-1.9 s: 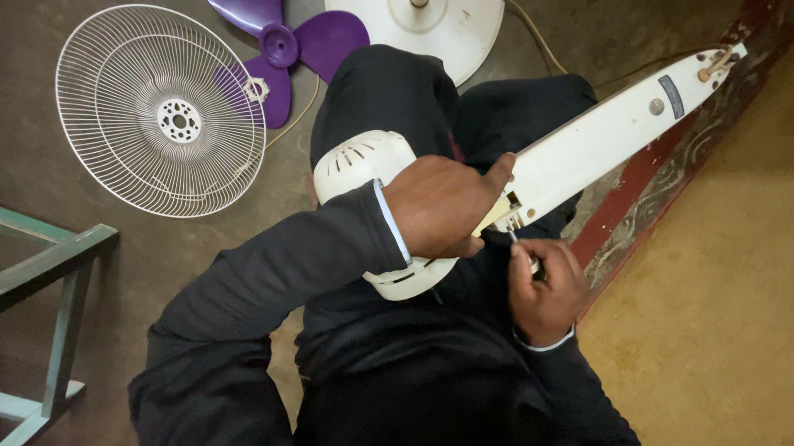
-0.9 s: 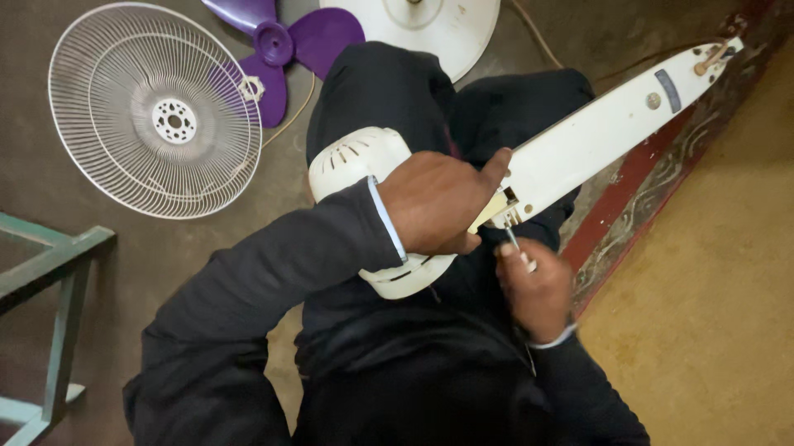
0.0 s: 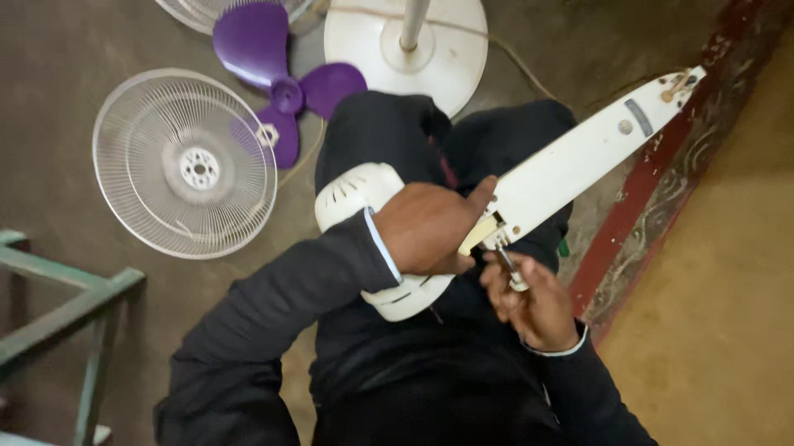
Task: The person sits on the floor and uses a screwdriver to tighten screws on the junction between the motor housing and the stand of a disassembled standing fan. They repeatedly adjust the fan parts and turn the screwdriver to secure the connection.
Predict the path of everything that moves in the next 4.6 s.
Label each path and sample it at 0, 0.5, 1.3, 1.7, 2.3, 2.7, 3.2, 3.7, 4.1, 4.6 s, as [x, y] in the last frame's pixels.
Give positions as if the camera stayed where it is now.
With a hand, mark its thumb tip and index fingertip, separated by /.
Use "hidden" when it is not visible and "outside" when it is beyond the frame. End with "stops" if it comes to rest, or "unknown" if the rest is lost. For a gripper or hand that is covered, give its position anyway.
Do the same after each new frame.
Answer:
screwdriver-like metal shaft with white knob handle: [511, 271] [516, 274] [504, 275] [506, 271] [503, 267] [506, 263] [503, 257] [504, 263] [613, 230] hidden
right hand: [493, 275]/[499, 264] [503, 281]/[503, 260] [501, 272]/[486, 278] [492, 273]/[486, 271] [490, 275]/[495, 264] [489, 276]/[506, 256] [504, 264]/[500, 258] [501, 269]/[508, 255] [599, 244]/[591, 228] [533, 219]/[512, 201]

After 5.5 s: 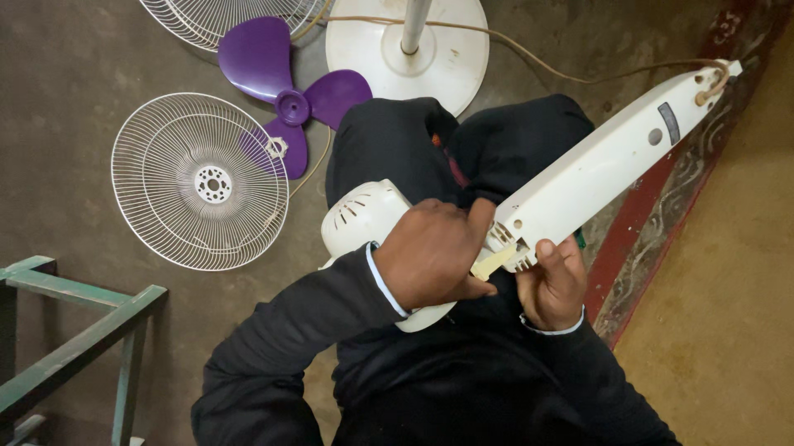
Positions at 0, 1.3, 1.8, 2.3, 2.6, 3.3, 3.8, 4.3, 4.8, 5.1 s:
long white fan stand column: [605, 164] [599, 149] [626, 155] [615, 163] [623, 164] [631, 164] stops
left hand: [490, 296]/[478, 224] [481, 285]/[457, 257] [482, 293]/[454, 262] [478, 284]/[452, 254] [475, 285]/[450, 257] [470, 287]/[452, 255] [468, 288]/[449, 253] [466, 291]/[455, 254] [466, 291]/[451, 254] [469, 288]/[448, 255]
right hand: [547, 241]/[536, 207] [553, 229]/[539, 198] [582, 223]/[559, 199] [567, 223]/[547, 202] [562, 222]/[551, 204] [554, 228]/[547, 204] stops

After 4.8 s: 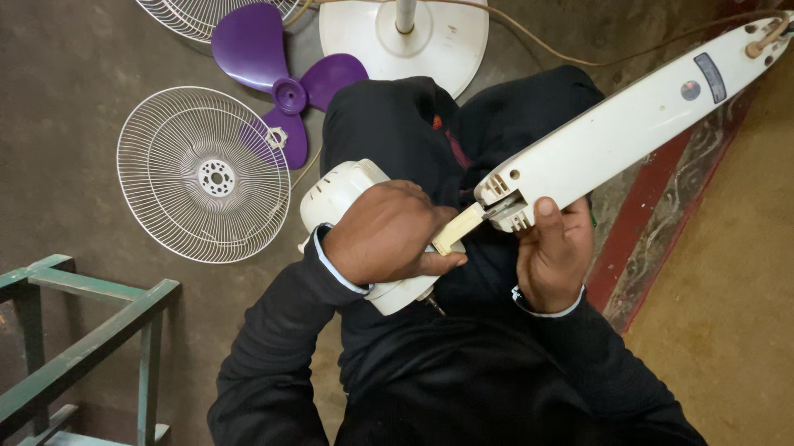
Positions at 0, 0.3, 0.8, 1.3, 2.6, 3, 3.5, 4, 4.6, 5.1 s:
long white fan stand column: [628, 124] [631, 125] [611, 130] [619, 125] [617, 124] [613, 117] [598, 111] [566, 98] [480, 108] [481, 108]
left hand: [459, 270]/[442, 233] [461, 266]/[439, 234] [464, 257]/[483, 200] [460, 256]/[484, 202] [447, 244]/[479, 204] [455, 251]/[485, 206] [463, 249]/[488, 200] [462, 251]/[489, 197] [459, 219]/[468, 168] [465, 210]/[471, 163]
right hand: [549, 203]/[541, 176] [549, 203]/[543, 175] [550, 192]/[534, 174] [548, 193]/[537, 171] [537, 197]/[531, 173] [537, 192]/[529, 168] [544, 179]/[530, 158] [553, 160]/[521, 152] [504, 124]/[473, 120] [509, 125]/[478, 118]

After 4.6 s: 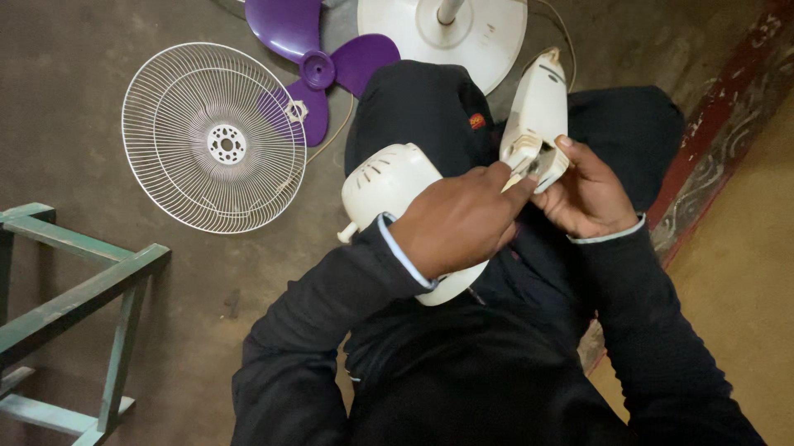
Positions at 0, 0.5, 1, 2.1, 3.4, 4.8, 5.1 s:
long white fan stand column: [538, 118] [535, 118] [594, 102] [649, 116] [672, 129] [646, 116] [646, 117]
left hand: [510, 226]/[527, 177] [515, 219]/[527, 172] [509, 225]/[532, 187] [513, 234]/[539, 199] [506, 239]/[532, 206] stops
right hand: [562, 138]/[526, 128] [562, 139]/[528, 128] [574, 154]/[542, 141] [589, 181]/[580, 161] [584, 198]/[590, 170] [569, 193]/[578, 169] [572, 193]/[576, 165]

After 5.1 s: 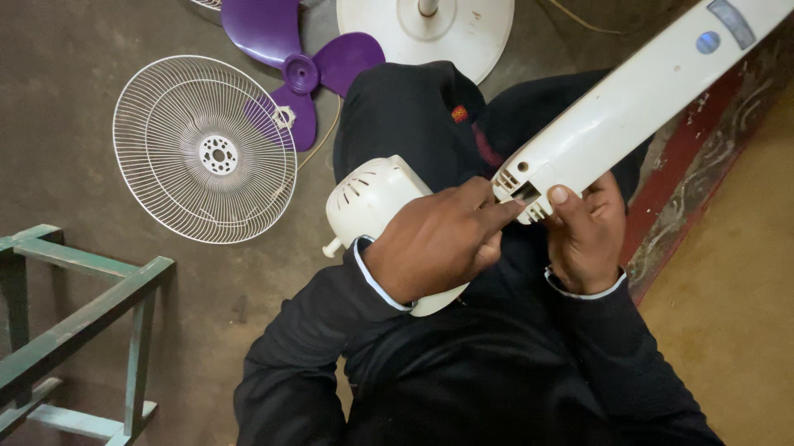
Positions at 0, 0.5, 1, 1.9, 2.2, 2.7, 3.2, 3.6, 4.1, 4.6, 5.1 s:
long white fan stand column: [633, 102] [629, 89] [648, 115] [642, 121] [639, 122] [646, 128] [647, 139] [647, 137] [638, 137] [637, 145] [638, 151]
left hand: [492, 243]/[518, 206] [495, 240]/[516, 206] [494, 239]/[517, 201] [495, 252]/[516, 214] [496, 248]/[520, 204] [498, 240]/[511, 207] [494, 235]/[514, 167] [492, 244]/[508, 171] [496, 254]/[505, 169] [512, 270]/[509, 184] [516, 286]/[501, 189]
right hand: [558, 187]/[562, 156] [553, 183]/[566, 149] [559, 202]/[573, 168] [559, 211]/[556, 160] [571, 195]/[551, 163] [571, 197]/[555, 169] [567, 204]/[552, 172] [565, 209]/[555, 174] [548, 216]/[537, 181] [565, 233]/[543, 192] [556, 237]/[539, 195]

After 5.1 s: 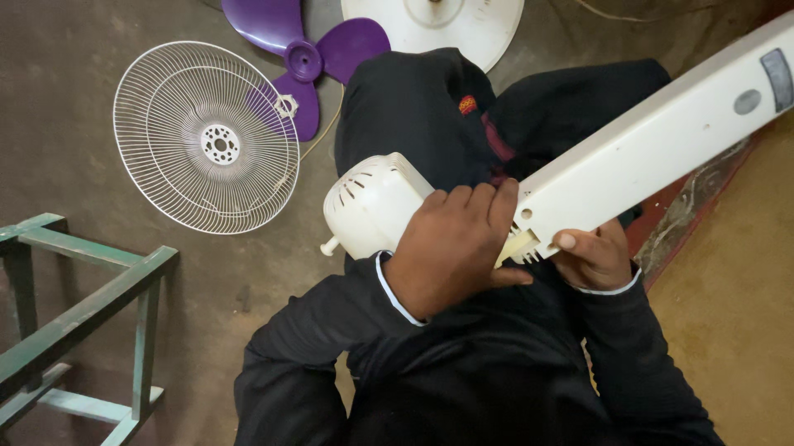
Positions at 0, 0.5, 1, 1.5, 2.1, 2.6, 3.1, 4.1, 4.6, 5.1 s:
white fan motor housing: [390, 229] [394, 231] [416, 226] [428, 222] [425, 202] [424, 195] [420, 196] [395, 183] [400, 187] [404, 184]
long white fan stand column: [655, 145] [641, 121] [642, 110] [640, 77] [640, 59] [639, 59] [639, 67] [643, 91] stops
left hand: [522, 284]/[509, 183] [512, 291]/[514, 158] [502, 272]/[541, 117] [479, 256]/[532, 95] [473, 224]/[520, 88] [472, 200]/[471, 121] [476, 193]/[502, 114] [491, 205]/[478, 133] [474, 181]/[476, 145] [480, 218]/[478, 141]
right hand: [564, 234]/[549, 189] [546, 208]/[531, 169] [547, 182]/[536, 147] [550, 151]/[527, 104] [546, 140]/[516, 99] [536, 137]/[511, 108] [530, 145]/[504, 114] [567, 136]/[542, 111] [561, 141]/[544, 114] [565, 135]/[536, 113]

